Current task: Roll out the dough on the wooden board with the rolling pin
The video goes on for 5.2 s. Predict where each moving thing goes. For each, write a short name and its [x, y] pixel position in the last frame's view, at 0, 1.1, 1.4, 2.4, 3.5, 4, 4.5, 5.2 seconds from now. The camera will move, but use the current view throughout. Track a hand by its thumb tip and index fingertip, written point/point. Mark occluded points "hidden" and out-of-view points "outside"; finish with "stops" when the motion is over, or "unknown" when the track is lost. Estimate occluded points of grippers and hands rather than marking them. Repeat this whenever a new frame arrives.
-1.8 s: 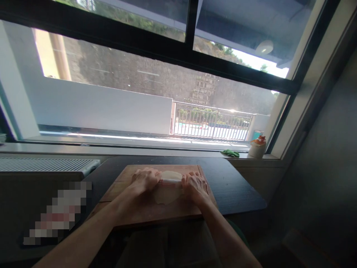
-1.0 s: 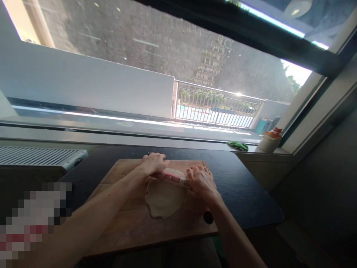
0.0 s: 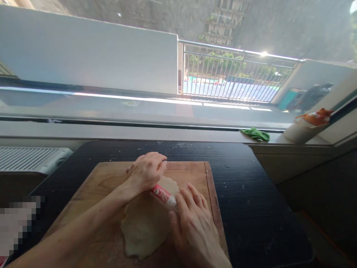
wooden rolling pin with label: [164, 196] [167, 195] [172, 188] [148, 200] [135, 206] [136, 217] [131, 205] [132, 203]
left hand: [166, 162]/[167, 160] [170, 166]/[170, 160] [180, 157]/[178, 156] [116, 212]/[119, 216] [108, 219]/[115, 212] [119, 236]/[118, 220] [102, 225]/[109, 210] [100, 222]/[107, 211]
right hand: [175, 212]/[175, 195] [178, 206]/[178, 192] [178, 206]/[178, 190] [153, 161]/[156, 162] [138, 170]/[142, 166] [143, 185]/[147, 173] [135, 168]/[139, 162] [136, 165]/[140, 159]

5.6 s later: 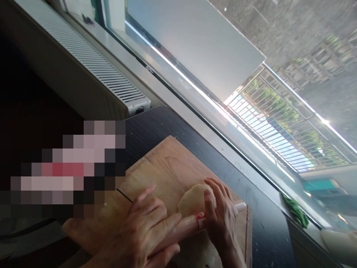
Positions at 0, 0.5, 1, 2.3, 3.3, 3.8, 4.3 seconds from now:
wooden rolling pin with label: [192, 224] [190, 204] [191, 218] [199, 234] [198, 254] [198, 252] [198, 241]
left hand: [177, 240]/[186, 219] [174, 215]/[177, 204] [177, 231]/[178, 218] [179, 261]/[185, 228] outside/[201, 260] unknown
right hand: [209, 191]/[205, 182] [206, 166]/[204, 162] [209, 188]/[206, 175] [216, 201]/[215, 186] [209, 201]/[213, 186] [211, 201]/[210, 189] [206, 187]/[205, 178]

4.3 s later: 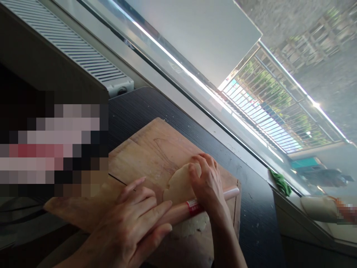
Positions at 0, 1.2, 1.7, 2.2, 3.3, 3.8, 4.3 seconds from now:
wooden rolling pin with label: [187, 210] [187, 224] [187, 215] [188, 204] [187, 197] [185, 183] [186, 189]
left hand: [171, 231]/[181, 207] [166, 238]/[187, 218] [168, 233]/[186, 208] unknown
right hand: [195, 165]/[195, 157] [203, 184]/[211, 169] [198, 170]/[203, 159] [197, 156]/[200, 149] [204, 167]/[203, 156] [197, 147]/[196, 142] [198, 154]/[201, 147]

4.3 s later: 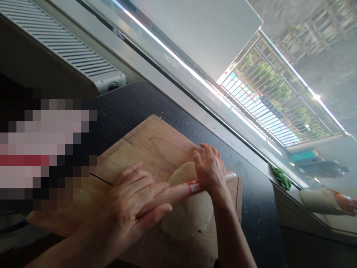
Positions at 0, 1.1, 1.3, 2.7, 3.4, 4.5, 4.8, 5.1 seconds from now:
wooden rolling pin with label: [185, 191] [206, 178] [206, 180] [204, 201] [204, 200] [222, 201] stops
left hand: [167, 202]/[170, 184] [209, 149]/[205, 140] [206, 152]/[202, 143] [215, 168]/[214, 152] [214, 169]/[212, 153] [195, 190]/[198, 173] [197, 174]/[194, 162] [198, 158]/[187, 162]
right hand: [197, 153]/[200, 145] [227, 186]/[220, 188] [224, 192]/[219, 191] [227, 239]/[219, 223] [227, 239]/[222, 224] [226, 237]/[232, 228] stops

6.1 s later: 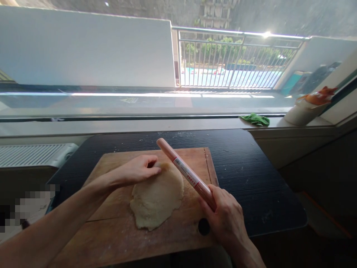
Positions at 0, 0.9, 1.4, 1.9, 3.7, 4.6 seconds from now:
wooden rolling pin with label: [189, 175] [189, 173] [190, 173] [191, 174] [192, 172] [179, 177]
flat round of dough: [157, 195] [156, 195] [155, 195] [154, 195] [153, 202] [129, 261]
wooden cutting board: [142, 201] [142, 201] [142, 201] [142, 201] [142, 201] [115, 253]
left hand: [162, 170]/[154, 172] [171, 177]/[169, 174] [170, 177]/[177, 173] [156, 176]/[150, 180] [153, 188]/[154, 191] [126, 239]/[124, 245]
right hand: [203, 199]/[205, 193] [203, 197]/[205, 189] [203, 196]/[205, 188] [204, 198]/[205, 188] [203, 195]/[205, 187] [191, 200]/[194, 193]

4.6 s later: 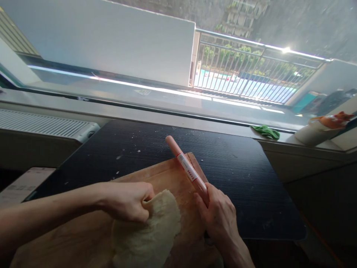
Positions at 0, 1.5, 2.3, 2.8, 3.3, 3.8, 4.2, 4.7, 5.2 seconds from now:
wooden rolling pin with label: [191, 172] [203, 164] [221, 155] [220, 155] [221, 155] [220, 153] stops
flat round of dough: [148, 233] [167, 199] [191, 176] stops
wooden cutting board: [128, 227] [147, 212] [168, 188] stops
left hand: [144, 215]/[141, 220] [167, 182]/[169, 184] [195, 167]/[195, 167] stops
right hand: [200, 195]/[203, 189] [211, 184]/[214, 181] [228, 174]/[232, 175] [231, 177]/[235, 177] [230, 178]/[234, 177] [227, 173]/[232, 172] [226, 172]/[230, 172] [226, 172]/[231, 172] [224, 172]/[229, 168]

